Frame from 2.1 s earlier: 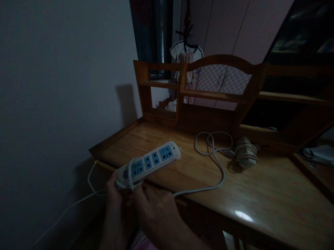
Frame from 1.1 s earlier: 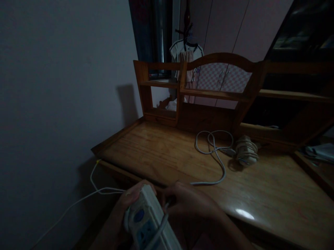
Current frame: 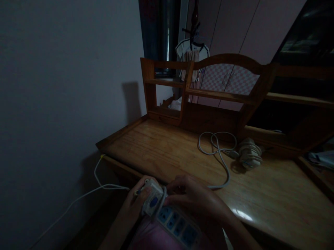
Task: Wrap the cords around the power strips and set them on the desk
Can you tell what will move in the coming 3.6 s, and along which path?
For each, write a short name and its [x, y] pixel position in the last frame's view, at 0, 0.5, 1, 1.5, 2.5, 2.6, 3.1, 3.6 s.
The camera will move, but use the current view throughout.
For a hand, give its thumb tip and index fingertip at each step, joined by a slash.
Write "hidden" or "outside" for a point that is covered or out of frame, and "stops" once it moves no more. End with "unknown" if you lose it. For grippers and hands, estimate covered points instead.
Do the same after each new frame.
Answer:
white power strip with blue sockets and cord: [170, 218] [175, 206] [176, 209] [183, 209] [160, 153] [164, 155] [179, 160] [197, 214]
left hand: [153, 184]/[157, 187] [153, 179]/[158, 180] [155, 187]/[155, 178] [162, 187]/[165, 180] [134, 166]/[140, 161] [138, 166]/[144, 161] [154, 167]/[159, 161] [171, 174]/[183, 176]
right hand: [165, 201]/[167, 203] [163, 189]/[166, 179] [165, 195]/[170, 179] [167, 189]/[173, 179] [168, 200]/[163, 199] [171, 200]/[165, 199] [184, 203]/[181, 208] [205, 208]/[210, 212]

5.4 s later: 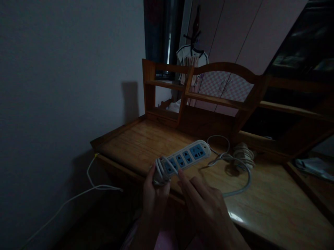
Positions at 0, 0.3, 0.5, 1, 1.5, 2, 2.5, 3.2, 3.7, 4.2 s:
white power strip with blue sockets and cord: [182, 160] [178, 157] [181, 160] [191, 207] [191, 212] [194, 206] [189, 191] [175, 168] [163, 161] [180, 197]
left hand: [159, 165]/[160, 159] [163, 171]/[162, 162] [164, 172]/[162, 163] [170, 175]/[173, 175] [186, 189]/[183, 180] [184, 187]/[182, 173] [181, 173]/[181, 170] [164, 171]/[159, 166] [158, 178]/[147, 165] [164, 170]/[166, 170]
right hand: [189, 191]/[180, 173] [179, 195]/[171, 180] [181, 195]/[177, 190] unknown

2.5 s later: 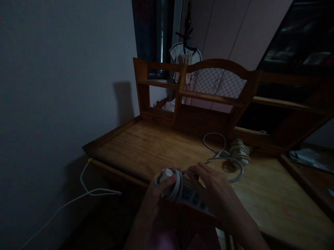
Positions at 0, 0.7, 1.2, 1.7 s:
white power strip with blue sockets and cord: [185, 192] [170, 169] [158, 162] [177, 198]
left hand: [176, 174]/[177, 170] [159, 173]/[154, 168] [153, 181]/[142, 168] [159, 173]/[162, 172]
right hand: [192, 176]/[189, 177] [190, 196]/[176, 180] [167, 200]/[165, 200] [183, 202]/[184, 205]

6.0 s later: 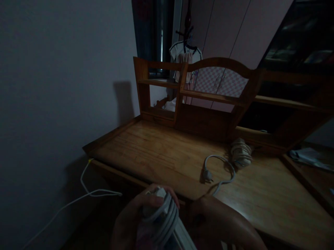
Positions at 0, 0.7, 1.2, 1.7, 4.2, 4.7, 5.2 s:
white power strip with blue sockets and cord: [170, 228] [173, 203] [175, 190] [178, 188] [188, 201] [183, 182] [180, 171]
left hand: [161, 201]/[168, 199] [153, 175]/[158, 174] [156, 171]/[159, 171] [160, 169]/[165, 170] [166, 178]/[167, 175] [165, 180]/[160, 171] [159, 181]/[161, 174]
right hand: [196, 229]/[187, 233] [179, 179]/[183, 181] [178, 172]/[179, 175] [178, 169]/[179, 172] [195, 172]/[201, 172] [189, 165]/[189, 165] [166, 173]/[166, 178]

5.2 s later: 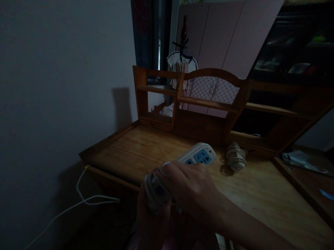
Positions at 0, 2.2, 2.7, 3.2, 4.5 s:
white power strip with blue sockets and cord: [178, 175] [199, 223] [197, 200] [189, 181] [191, 177]
left hand: [158, 186]/[160, 179] [179, 204]/[181, 197] [184, 179]/[184, 185] [171, 174]/[171, 172] unknown
right hand: [165, 177]/[166, 182] [202, 198]/[199, 200] [203, 178]/[201, 177] [202, 168]/[201, 171] [196, 198]/[202, 187]

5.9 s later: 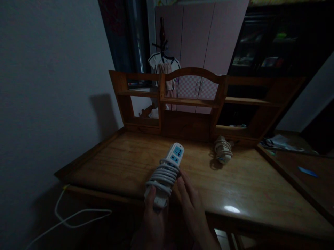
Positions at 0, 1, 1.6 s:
white power strip with blue sockets and cord: [166, 175] [187, 178] [201, 174]
left hand: [153, 185]/[158, 184] [203, 214]/[174, 172] [193, 204]/[190, 184]
right hand: [180, 182]/[178, 169] [197, 194]/[189, 176] [205, 174]/[198, 166]

